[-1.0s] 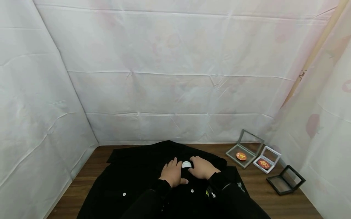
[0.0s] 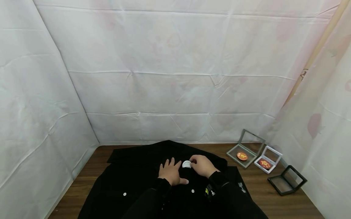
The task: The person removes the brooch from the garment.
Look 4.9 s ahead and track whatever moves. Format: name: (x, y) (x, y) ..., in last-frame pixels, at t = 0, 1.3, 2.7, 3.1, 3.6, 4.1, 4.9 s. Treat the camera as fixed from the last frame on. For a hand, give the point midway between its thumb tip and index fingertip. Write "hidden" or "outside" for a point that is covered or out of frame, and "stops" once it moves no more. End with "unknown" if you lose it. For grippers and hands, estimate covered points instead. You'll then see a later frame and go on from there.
round pin brooch with white back: (187, 165) (182, 167) (183, 164) (186, 161) (184, 171) (189, 182) (183, 195)
left hand: (183, 173) (182, 173) (180, 174) (179, 177) (176, 173) (174, 179) (179, 197)
right hand: (189, 165) (185, 169) (185, 166) (188, 163) (187, 172) (191, 183) (183, 195)

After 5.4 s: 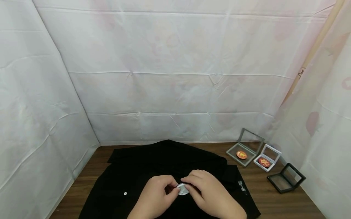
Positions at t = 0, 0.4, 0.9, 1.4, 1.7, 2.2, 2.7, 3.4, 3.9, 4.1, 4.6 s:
round pin brooch with white back: (183, 189) (180, 181) (184, 180) (186, 181) (186, 182) (187, 182) (186, 181) (184, 182) (188, 187) (188, 190) (188, 190)
left hand: (179, 192) (176, 184) (179, 184) (181, 187) (182, 187) (182, 188) (181, 186) (180, 185) (185, 189) stops
right hand: (181, 187) (182, 183) (184, 182) (184, 184) (185, 185) (186, 184) (185, 182) (184, 185) (190, 189) (187, 190) (186, 193)

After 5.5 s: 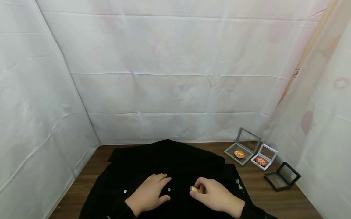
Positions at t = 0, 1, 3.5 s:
round pin brooch with white back: (194, 189) (265, 173) (273, 176)
right hand: (192, 193) (264, 175) (278, 180)

